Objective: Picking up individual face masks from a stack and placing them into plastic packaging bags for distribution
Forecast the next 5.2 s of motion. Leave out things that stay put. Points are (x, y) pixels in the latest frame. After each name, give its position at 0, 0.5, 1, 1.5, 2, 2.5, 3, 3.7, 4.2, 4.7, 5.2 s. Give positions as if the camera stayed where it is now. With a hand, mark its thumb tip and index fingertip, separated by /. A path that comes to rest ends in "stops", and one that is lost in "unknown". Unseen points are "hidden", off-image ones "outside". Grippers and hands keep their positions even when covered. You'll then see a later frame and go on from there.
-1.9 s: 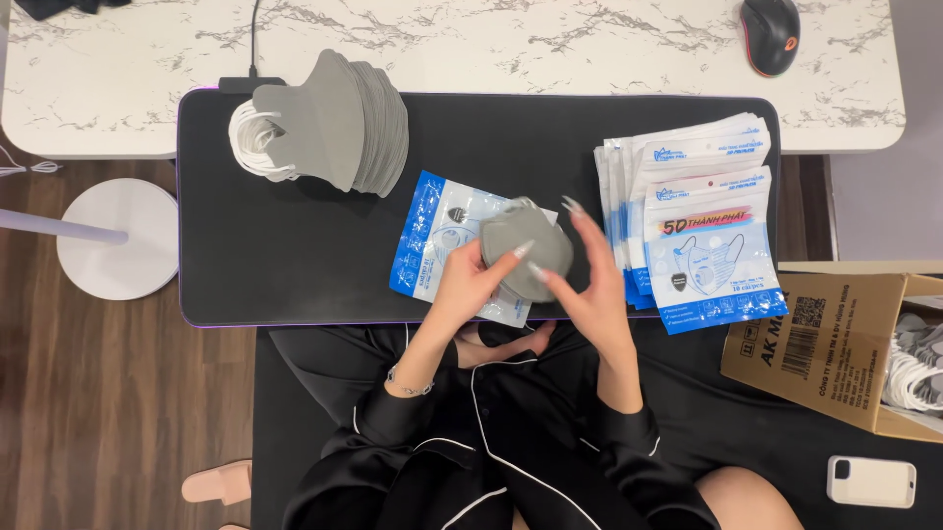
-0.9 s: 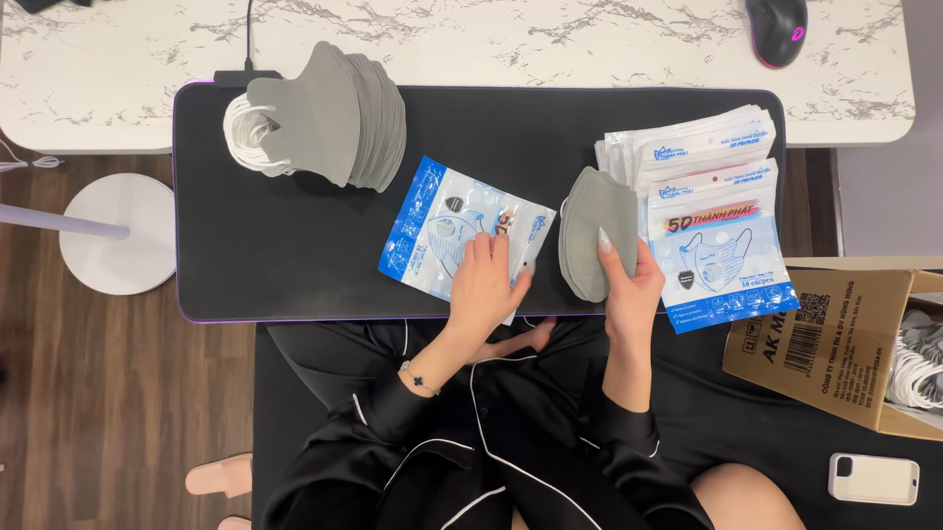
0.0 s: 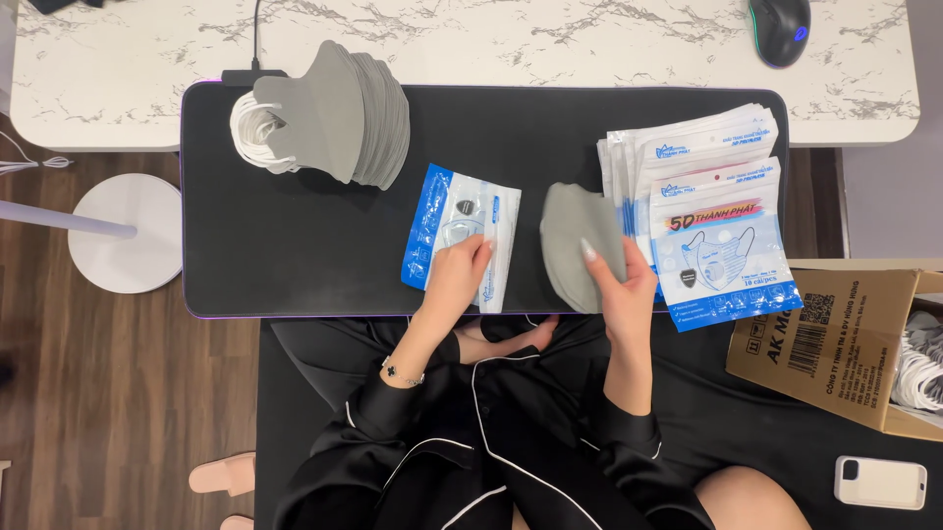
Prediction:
bunch of gray face masks: (582, 246) (566, 279) (546, 293) (535, 296) (533, 271) (531, 238) hidden hidden hidden hidden hidden
blue and white plastic mask bag: (464, 238) (475, 234) (492, 219) (498, 234) (511, 243) (503, 223) (516, 292) (515, 308) (507, 279) (468, 231) (515, 82)
left hand: (488, 249)/(488, 253) (519, 268)/(523, 234) (524, 258)/(534, 239) (536, 270)/(550, 253) (548, 286)/(559, 267) (513, 244)/(477, 188) (497, 245)/(496, 244) (517, 282)/(493, 301) (471, 242)/(465, 273) (403, 189)/(415, 215) (446, 230)/(418, 182)
right hand: (580, 246)/(596, 227) (570, 276)/(582, 249) (539, 282)/(545, 255) (525, 298)/(546, 227) (533, 277)/(538, 261) (512, 358)/(608, 227) (571, 278)/(562, 255) (531, 296)/(536, 300) (551, 266)/(554, 261) (520, 281)/(515, 264) (543, 107)/(556, 108)

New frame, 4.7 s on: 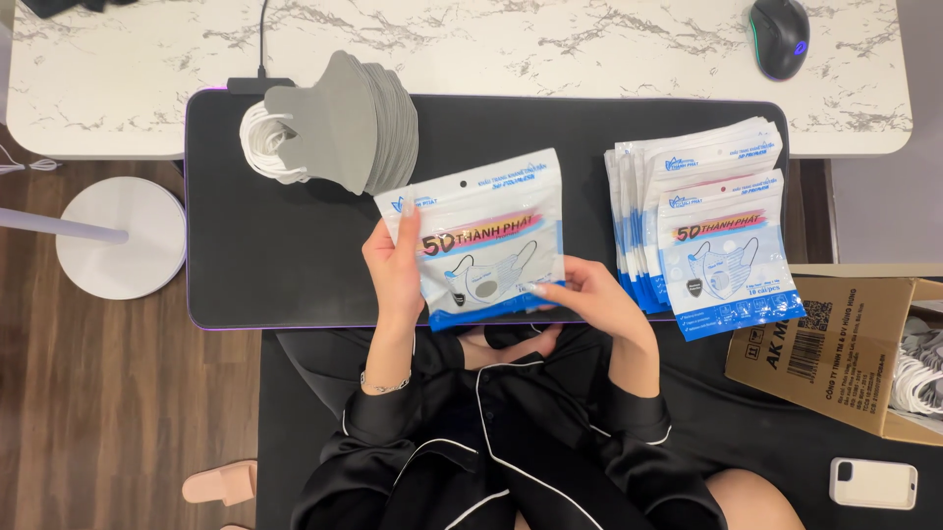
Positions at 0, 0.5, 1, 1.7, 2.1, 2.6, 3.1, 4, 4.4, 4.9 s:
blue and white plastic mask bag: (480, 240) (523, 90) (530, 64) stops
gray face mask: (329, 122) (329, 122) (329, 122) (318, 120) (431, 161) (525, 235) (527, 237) (523, 238) (521, 239) hidden
gray face mask: hidden hidden hidden hidden (326, 121) (326, 121) (326, 121) (329, 120) (404, 170) (508, 233)
left hand: (415, 198)/(427, 224) (458, 239)/(428, 191) (490, 254)/(470, 218) (346, 174)/(343, 150) (440, 232)/(444, 223) (529, 292)/(540, 278) (412, 204)/(384, 182) (357, 173)/(351, 156) (411, 215)/(418, 204) (519, 262)/(530, 244)
right hand: (529, 290)/(524, 272) (551, 116)/(562, 117) (542, 139)/(594, 101) (522, 240)/(534, 210) (553, 224)/(527, 203) (541, 230)/(534, 217) (542, 222)/(534, 217) (539, 221)/(532, 223) (538, 219)/(531, 220) (550, 221)/(532, 221)

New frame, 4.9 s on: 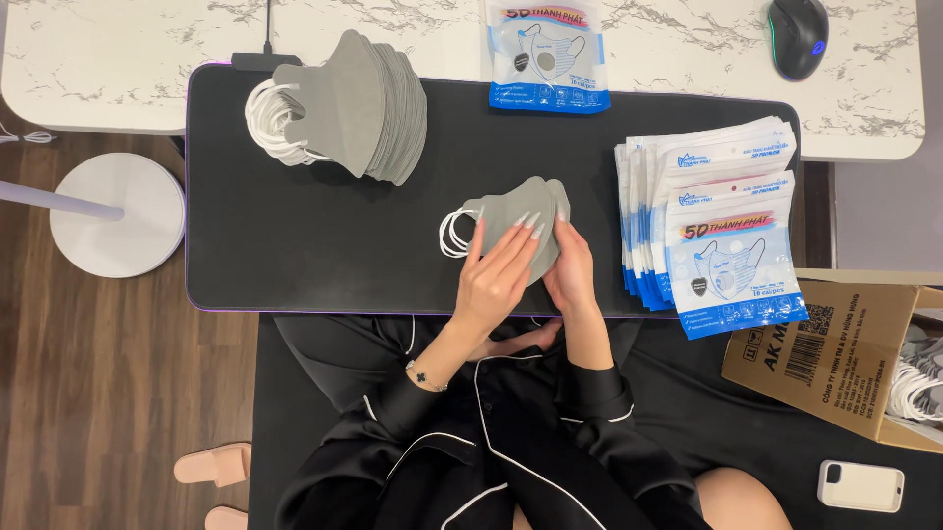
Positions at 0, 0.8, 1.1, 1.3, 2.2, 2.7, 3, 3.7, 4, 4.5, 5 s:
gray face mask: (337, 102) (337, 102) (337, 102) (337, 102) (494, 201) (524, 226) (523, 226) (524, 231) (524, 231) hidden hidden
gray face mask: hidden hidden hidden hidden (340, 101) (340, 101) (340, 101) (344, 102) (343, 105) (493, 205) (525, 224)
left hand: (526, 254)/(537, 236) (549, 289)/(550, 258) (425, 163)/(383, 130) (381, 148)/(363, 124) (501, 233)/(510, 216) (541, 261)/(551, 243) (547, 266)/(541, 239) (376, 158)/(363, 132) (370, 160)/(364, 136) (496, 232)/(508, 219) (540, 256)/(552, 241)
right hand: (558, 213)/(539, 213) (558, 218)/(541, 221) (557, 216)/(541, 216) (558, 215)/(539, 215) (556, 214)/(539, 214) (570, 212)/(541, 216) (555, 211)/(537, 215) (556, 214)/(537, 213) (556, 215)/(538, 213) (554, 214)/(535, 214) (581, 209)/(546, 216)

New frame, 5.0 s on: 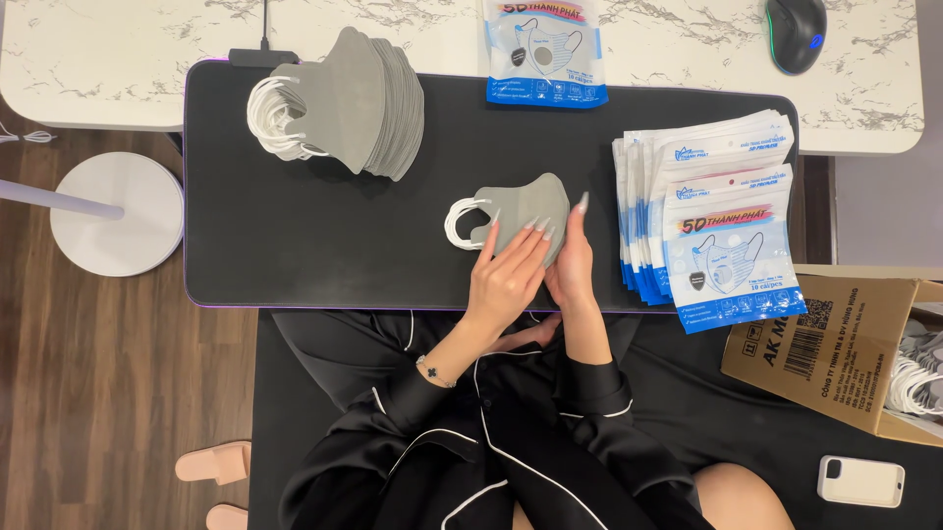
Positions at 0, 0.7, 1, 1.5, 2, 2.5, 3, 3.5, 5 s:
gray face mask: (337, 97) (337, 97) (337, 97) (329, 93) (404, 133) (517, 211) (523, 219) stops
left hand: (538, 253)/(550, 237) (424, 173)/(400, 148) (375, 144)/(348, 119) (352, 145)/(349, 130) (408, 195)/(413, 185) (514, 245)/(529, 229) (535, 258)/(543, 243) (543, 264)/(534, 238) (389, 139)/(355, 107)
right hand: (579, 205)/(544, 213) (552, 209)/(535, 212) (552, 210)/(535, 210) (551, 210)/(534, 210) (552, 211)/(535, 210) (554, 213)/(535, 210) (575, 200)/(545, 216) (587, 207)/(541, 207) (539, 211)/(527, 204)

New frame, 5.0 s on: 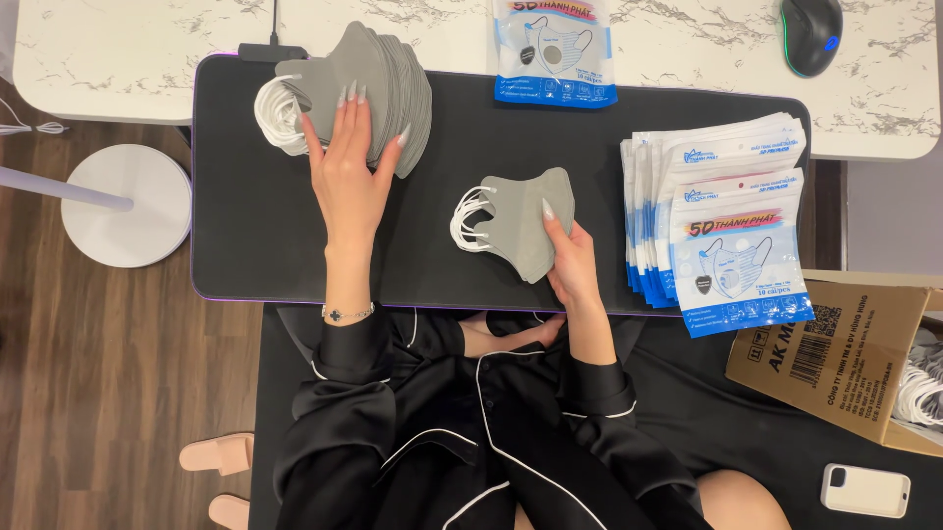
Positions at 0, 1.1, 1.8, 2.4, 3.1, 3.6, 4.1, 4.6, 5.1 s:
gray face mask: (528, 222) (498, 236) (494, 238) (498, 238) hidden hidden hidden hidden hidden
gray face mask: (342, 91) (347, 91) (350, 92) (414, 156) (523, 219) (524, 223) (524, 226) (521, 228) hidden
gray face mask: hidden hidden hidden (349, 95) (349, 95) (349, 95) (349, 95) (345, 96) (496, 192)
left hand: (398, 134)/(364, 102) (386, 132)/(373, 110) (383, 133)/(375, 113) (434, 211)/(437, 199) (536, 262)/(548, 245) (539, 267)/(540, 248) (390, 139)/(376, 113) (380, 143)/(373, 120) (501, 221)/(511, 210)
right hand: (547, 210)/(535, 202) (511, 228)/(519, 250) (509, 233)/(516, 251) (511, 232)/(519, 249) (560, 209)/(542, 231) (547, 204)/(537, 214) (548, 204)/(538, 207) (546, 206)/(536, 208) (544, 207)/(535, 214)

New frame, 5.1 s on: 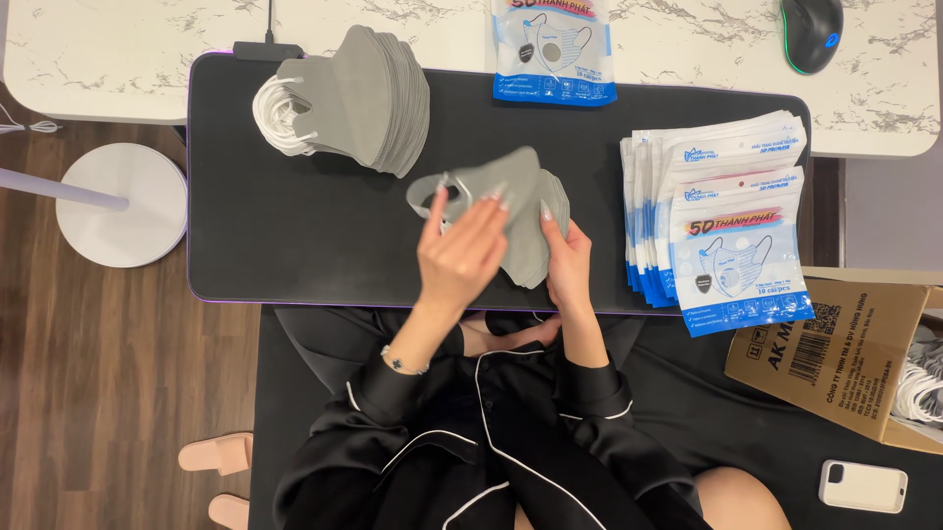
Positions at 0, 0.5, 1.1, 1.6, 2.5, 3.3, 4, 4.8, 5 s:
gray face mask: (494, 191) (524, 217) (522, 224) (521, 225) hidden hidden hidden hidden hidden
gray face mask: (343, 94) (343, 94) (343, 94) (353, 100) (516, 216) (521, 225) (519, 224) (521, 224) hidden
gray face mask: hidden hidden hidden hidden (346, 95) (346, 95) (348, 95) (466, 187) (505, 205)
left hand: (499, 221)/(509, 210) (535, 254)/(546, 238) (427, 158)/(402, 124) (386, 147)/(376, 130) (528, 246)/(540, 227) (416, 161)/(391, 132) (372, 143)/(369, 131) (479, 224)/(482, 202) (515, 246)/(524, 223)
right hand: (542, 206)/(533, 212) (581, 193)/(542, 216) (547, 201)/(534, 209) (545, 202)/(533, 209) (556, 202)/(535, 215) (544, 201)/(532, 207) stops

